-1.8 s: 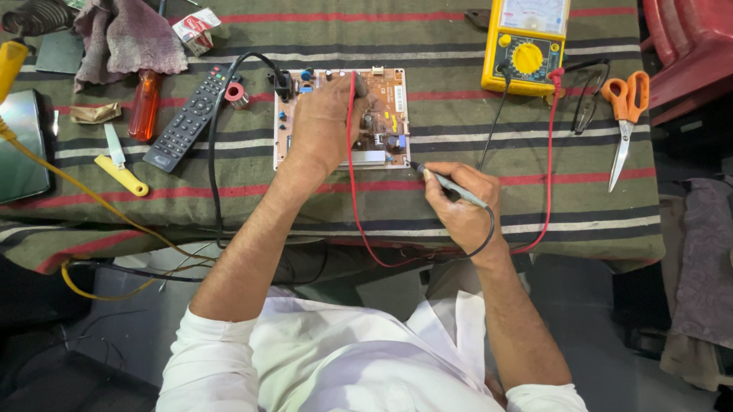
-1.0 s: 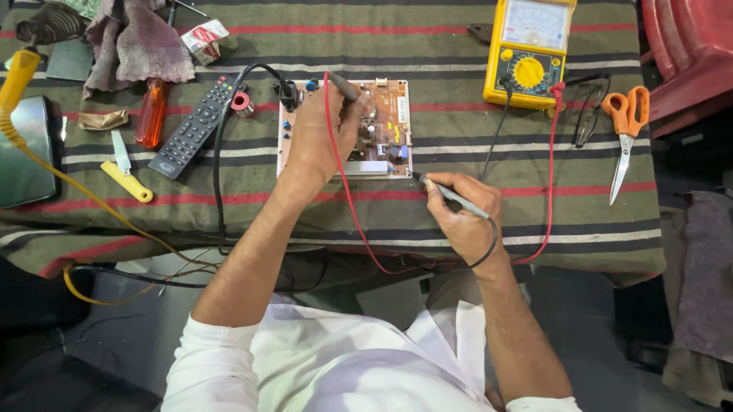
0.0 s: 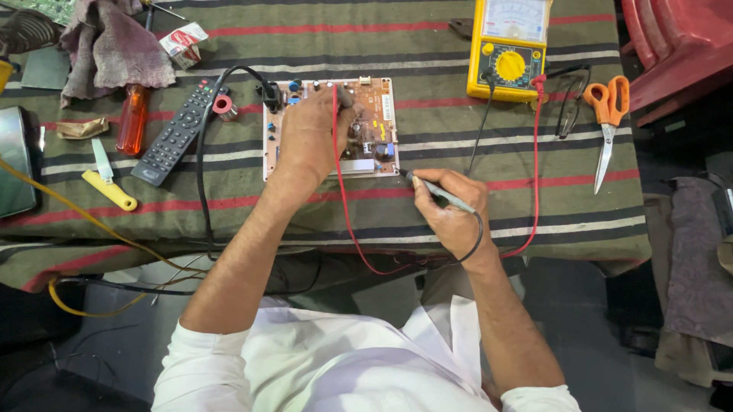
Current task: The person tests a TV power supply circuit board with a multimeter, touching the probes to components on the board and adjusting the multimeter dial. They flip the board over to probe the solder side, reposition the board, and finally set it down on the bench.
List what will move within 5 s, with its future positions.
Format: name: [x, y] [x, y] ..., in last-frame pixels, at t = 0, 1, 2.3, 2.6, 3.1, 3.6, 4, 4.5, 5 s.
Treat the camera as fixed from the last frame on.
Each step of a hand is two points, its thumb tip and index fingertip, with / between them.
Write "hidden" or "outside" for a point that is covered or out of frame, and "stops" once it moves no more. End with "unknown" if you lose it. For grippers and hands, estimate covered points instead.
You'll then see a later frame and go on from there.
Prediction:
grey test probe with red lead: [345, 97] [347, 97] [324, 79] [325, 79] [329, 79] stops
left hand: [354, 109]/[346, 109] [356, 109]/[348, 108] [340, 91]/[330, 94] [341, 91]/[331, 95] stops

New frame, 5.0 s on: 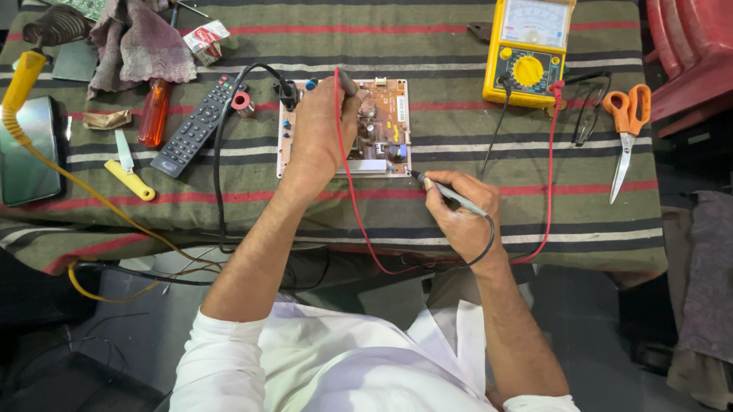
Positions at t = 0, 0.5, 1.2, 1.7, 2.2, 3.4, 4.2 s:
grey test probe with red lead: [347, 84] [349, 84] [350, 86] [351, 88] [350, 91] [324, 65] [285, 70]
left hand: [361, 93]/[350, 94] [362, 95]/[352, 97] [362, 94]/[353, 98] [360, 99]/[353, 99] [360, 99]/[352, 103] [342, 75]/[332, 77] [313, 76]/[308, 84]

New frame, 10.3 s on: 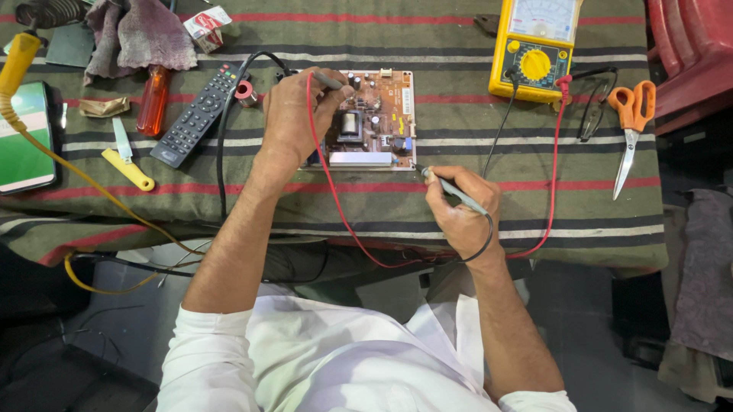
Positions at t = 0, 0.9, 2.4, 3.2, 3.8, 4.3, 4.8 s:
grey test probe with red lead: [329, 81] [311, 76] [311, 77] [311, 79] [317, 82] [324, 85] [324, 87]
grey test probe with black lead: [456, 192] [555, 85] [501, 150] [463, 186] [460, 189] stops
right hand: [431, 178]/[432, 171] [539, 74]/[545, 66] [479, 131]/[479, 108] [430, 173]/[432, 168] stops

